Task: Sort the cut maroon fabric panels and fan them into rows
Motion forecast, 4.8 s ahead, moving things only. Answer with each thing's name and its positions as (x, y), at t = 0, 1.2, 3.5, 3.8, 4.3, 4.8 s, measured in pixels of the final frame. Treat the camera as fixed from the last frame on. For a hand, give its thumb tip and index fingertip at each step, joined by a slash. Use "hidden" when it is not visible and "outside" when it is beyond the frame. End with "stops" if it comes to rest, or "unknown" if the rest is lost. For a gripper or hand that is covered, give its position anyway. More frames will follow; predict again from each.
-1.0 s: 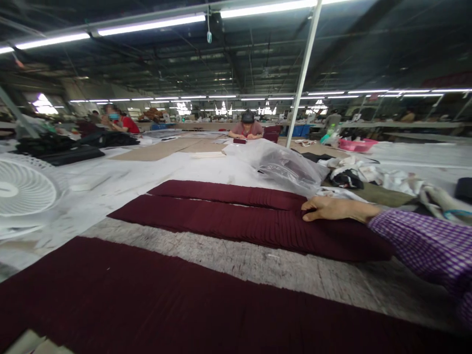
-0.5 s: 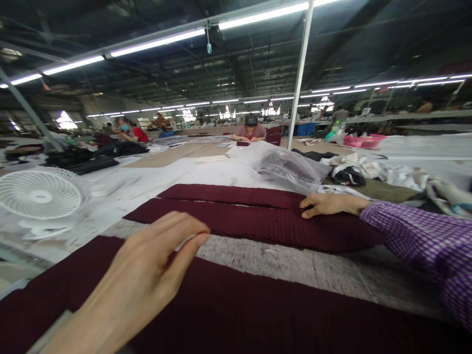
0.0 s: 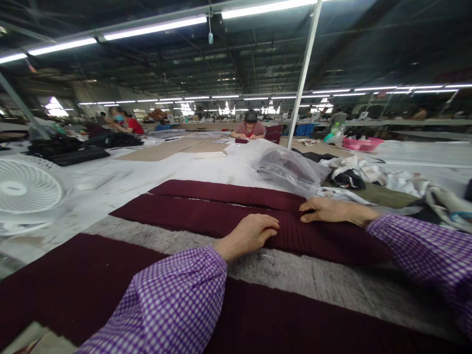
left hand: (275, 232)/(281, 232) (276, 237)/(278, 235) (282, 239)/(288, 238) stops

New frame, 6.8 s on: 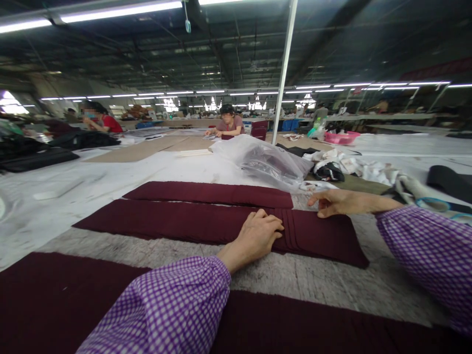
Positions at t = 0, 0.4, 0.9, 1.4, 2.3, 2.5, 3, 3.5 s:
left hand: (281, 234)/(283, 231) (282, 234)/(283, 231) (282, 234)/(283, 231) (282, 235)/(289, 227) (279, 235)/(290, 233) (280, 235)/(289, 233) (287, 236)/(291, 237) (292, 243)/(298, 238)

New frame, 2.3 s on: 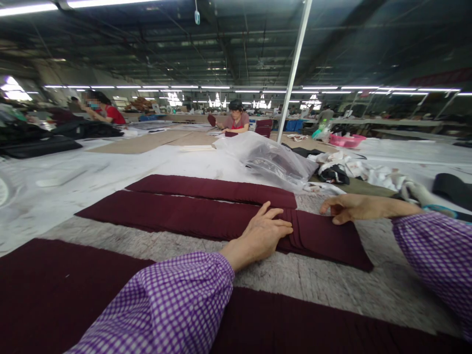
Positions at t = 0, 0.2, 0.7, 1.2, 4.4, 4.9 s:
left hand: (281, 235)/(293, 233) (283, 234)/(292, 232) (290, 236)/(294, 236) (295, 243)/(301, 238) outside outside

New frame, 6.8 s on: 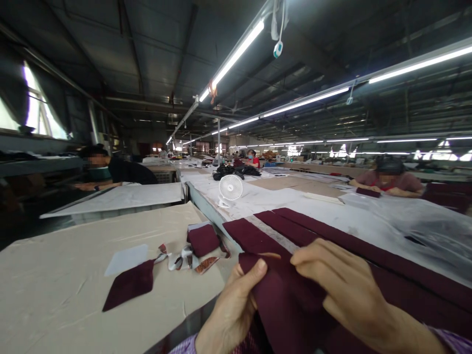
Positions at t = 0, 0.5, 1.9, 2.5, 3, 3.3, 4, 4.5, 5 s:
small stack of maroon fabric panels: (288, 303) (289, 313) (306, 308) (298, 309) (297, 300) (310, 297) (301, 306) (289, 306) (285, 306)
left hand: (269, 263)/(274, 261) (282, 279)/(279, 279) (275, 284)/(275, 276) (275, 279)/(273, 280) (274, 278)/(271, 257) (276, 280)/(279, 260) (267, 274)/(264, 253) (263, 276)/(263, 254) (260, 275)/(259, 254)
right hand: (298, 268)/(292, 277) (297, 271)/(289, 270) (294, 261)/(296, 271) (303, 268)/(287, 277) (293, 259)/(285, 268) (291, 256)/(280, 258) (302, 261)/(297, 242) (302, 278)/(298, 263) (302, 279)/(294, 262)

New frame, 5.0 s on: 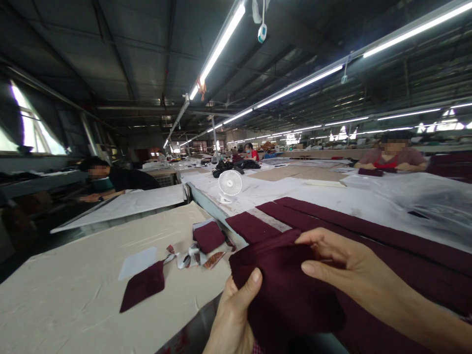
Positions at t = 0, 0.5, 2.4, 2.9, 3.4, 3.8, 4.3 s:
small stack of maroon fabric panels: (288, 290) (293, 294) (292, 295) (300, 293) (292, 290) (295, 309) (285, 303)
left hand: (260, 264)/(260, 245) (268, 268)/(270, 253) (267, 261)/(266, 250) (288, 283)/(284, 258) (273, 269)/(276, 256) (279, 288)/(282, 268) (272, 282)/(277, 269)
right hand: (301, 263)/(293, 248) (300, 267)/(296, 259) (304, 283)/(329, 304) (300, 277)/(293, 273) (304, 272)/(310, 276) (308, 261)/(311, 271) (303, 272)/(303, 275)

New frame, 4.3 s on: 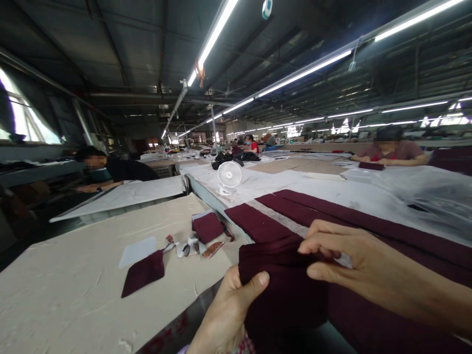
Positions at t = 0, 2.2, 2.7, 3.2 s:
small stack of maroon fabric panels: (284, 292) (294, 290) (296, 286) (294, 286)
left hand: (271, 271)/(277, 259) (261, 247)/(277, 245) (251, 244)/(276, 244) (277, 266)/(274, 248)
right hand: (303, 262)/(302, 265) (301, 270)/(290, 262) (304, 264)/(293, 255) (303, 262)/(303, 265)

